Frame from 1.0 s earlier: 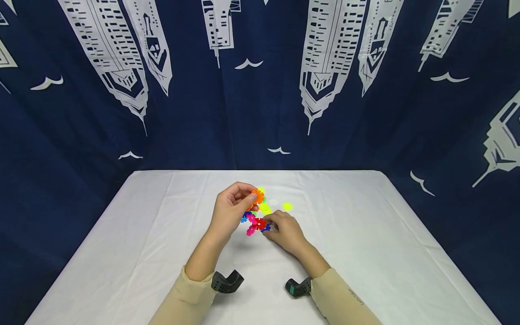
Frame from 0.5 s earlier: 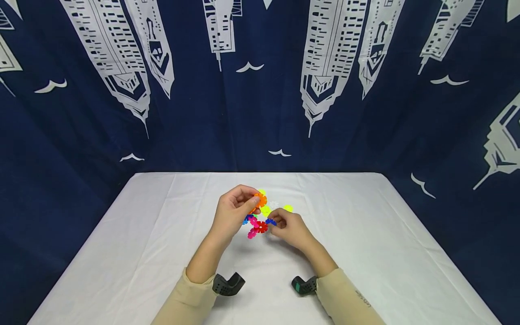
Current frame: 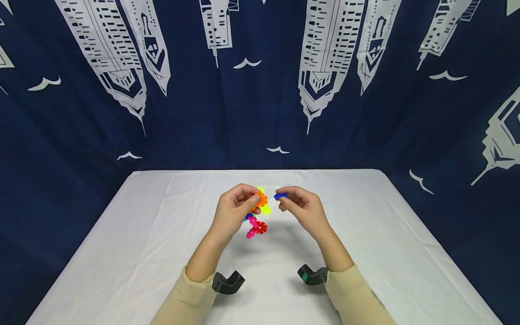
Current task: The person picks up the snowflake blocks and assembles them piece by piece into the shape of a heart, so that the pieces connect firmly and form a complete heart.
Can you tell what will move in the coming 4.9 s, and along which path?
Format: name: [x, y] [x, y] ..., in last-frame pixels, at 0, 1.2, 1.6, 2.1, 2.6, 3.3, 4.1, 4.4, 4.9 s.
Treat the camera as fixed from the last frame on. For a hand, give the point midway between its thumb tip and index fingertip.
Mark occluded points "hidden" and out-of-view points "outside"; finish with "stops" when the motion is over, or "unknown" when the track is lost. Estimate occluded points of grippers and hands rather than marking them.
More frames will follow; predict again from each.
dark blue snowflake block: [280, 196] [278, 204] [273, 197] [274, 198] [273, 197] [272, 198] [269, 204] stops
left hand: [266, 197] [275, 205] [271, 199] [270, 198] [272, 197] [275, 199] stops
right hand: [284, 196] [282, 204] [276, 196] [276, 195] [275, 194] [276, 198] [277, 196] [270, 202] [271, 207]

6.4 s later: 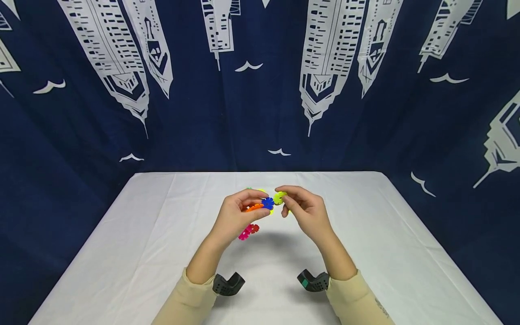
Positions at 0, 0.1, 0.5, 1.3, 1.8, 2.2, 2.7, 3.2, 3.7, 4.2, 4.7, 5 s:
multicolored snowflake block chain: [253, 209] [254, 210] [254, 209] [255, 211] [255, 211] [255, 211] [255, 215] [250, 220] stops
yellow snowflake block: [279, 198] [280, 198] [280, 201] [275, 204] [274, 204] [275, 200] [270, 203] [263, 197] stops
green snowflake block: hidden hidden hidden hidden hidden hidden hidden [252, 218] [256, 222] [258, 224] [266, 227] [273, 207]
left hand: [274, 204] [275, 205] [275, 206] [275, 209] [276, 209] [275, 207] [276, 205] [268, 198] stops
right hand: [286, 195] [285, 196] [284, 197] [281, 203] [281, 202] [285, 198] [282, 201] [278, 204] [256, 218] [259, 224] [264, 229] [274, 207]

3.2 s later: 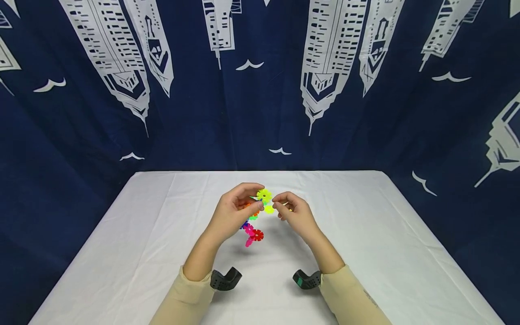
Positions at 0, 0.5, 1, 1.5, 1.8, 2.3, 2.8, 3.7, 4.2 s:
yellow snowflake block: [264, 196] [264, 195] [262, 195] [262, 195] [262, 196] [267, 200] [268, 204] [266, 209] [266, 210]
green snowflake block: [253, 218] [257, 221] [259, 224] [267, 226] [274, 206] [287, 193] [280, 198] [274, 204] [272, 206]
left hand: [269, 197] [268, 197] [266, 195] [265, 196] [266, 196] [271, 199] [274, 204] [276, 210] [275, 212]
right hand: [279, 203] [256, 217] [260, 223] [265, 228] [275, 207] [291, 190] [283, 196] [281, 205] [277, 207]

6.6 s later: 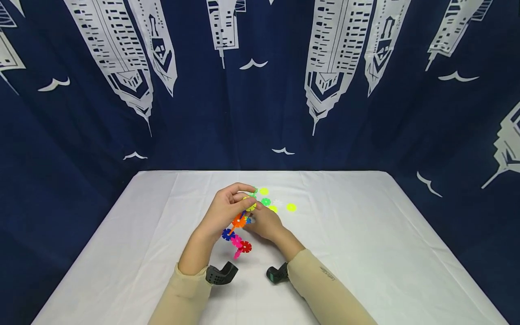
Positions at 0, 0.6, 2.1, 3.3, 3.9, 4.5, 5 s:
multicolored snowflake block chain: [239, 224] [239, 223] [243, 220] [244, 221] [244, 220] [244, 214] [233, 208]
yellow snowflake block: [251, 206] [251, 205] [253, 208] [255, 207] [254, 205] [250, 206] [238, 201]
green snowflake block: [252, 195] [252, 196] [265, 205] [266, 205] [264, 203] [258, 203] [246, 198]
yellow snowflake block: hidden hidden [275, 197] [272, 200] [272, 196] [266, 198] [255, 194]
left hand: [261, 196] [260, 195] [273, 206] [273, 206] [273, 204] [272, 199] [261, 194]
right hand: [249, 220] [248, 222] [281, 194] [277, 199] [280, 194] [276, 197] [269, 200]

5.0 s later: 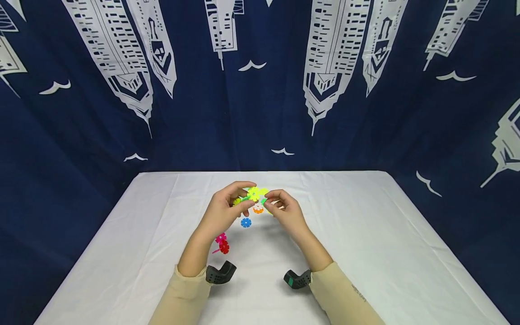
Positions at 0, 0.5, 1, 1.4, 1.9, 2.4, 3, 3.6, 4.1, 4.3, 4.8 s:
multicolored snowflake block chain: [232, 209] [225, 204] [227, 204] [234, 207] [240, 210] [242, 210] [245, 212] [245, 213] [263, 199] [267, 191] [257, 181]
dark blue snowflake block: hidden hidden hidden hidden hidden hidden hidden hidden [268, 196] [275, 188] [264, 182]
yellow snowflake block: [237, 201] [229, 197] [230, 198] [237, 202] [243, 206] [245, 208] [247, 209] [249, 210] [277, 193] [284, 187] [273, 185]
green snowflake block: [245, 199] [236, 195] [238, 196] [244, 200] [251, 204] [254, 206] [256, 208] [257, 208] [285, 189] [293, 184] [281, 186]
yellow snowflake block: [254, 194] [244, 189] [246, 191] [253, 195] [261, 199] [263, 204] [265, 208] [266, 205] [295, 186] [304, 181] [290, 188]
light blue snowflake block: [246, 222] [246, 222] [251, 227] [265, 212] [275, 196] [273, 198] [270, 202] [273, 199] [304, 182] [314, 178] [298, 191]
left hand: [260, 194] [251, 189] [252, 191] [261, 195] [268, 201] [270, 205] [272, 208] [271, 204] [261, 207] [258, 207] [241, 187]
right hand: [269, 201] [250, 223] [256, 225] [269, 210] [282, 193] [279, 197] [278, 201] [281, 198] [311, 180] [319, 177] [306, 191]

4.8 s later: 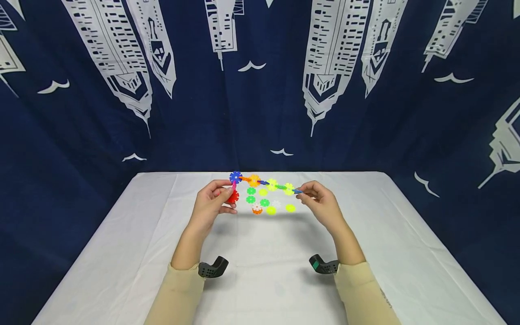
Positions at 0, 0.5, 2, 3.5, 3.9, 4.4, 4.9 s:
multicolored snowflake block chain: [256, 181] [273, 206] [283, 219] [293, 215] stops
dark blue snowflake block: [263, 182] [280, 215] [282, 228] [294, 222] stops
yellow snowflake block: [272, 185] [283, 221] [280, 232] [293, 225] stops
green snowflake block: [280, 187] [287, 226] [277, 235] [291, 230] stops
yellow snowflake block: [289, 189] [290, 231] [276, 239] [289, 233] stops
light blue snowflake block: [297, 191] [294, 238] [275, 245] [288, 240] stops
left hand: [240, 187] [262, 204] [274, 205] [263, 207] [263, 209] [261, 211] [263, 216]
right hand: [305, 192] [279, 195] [274, 198] [283, 192] stops

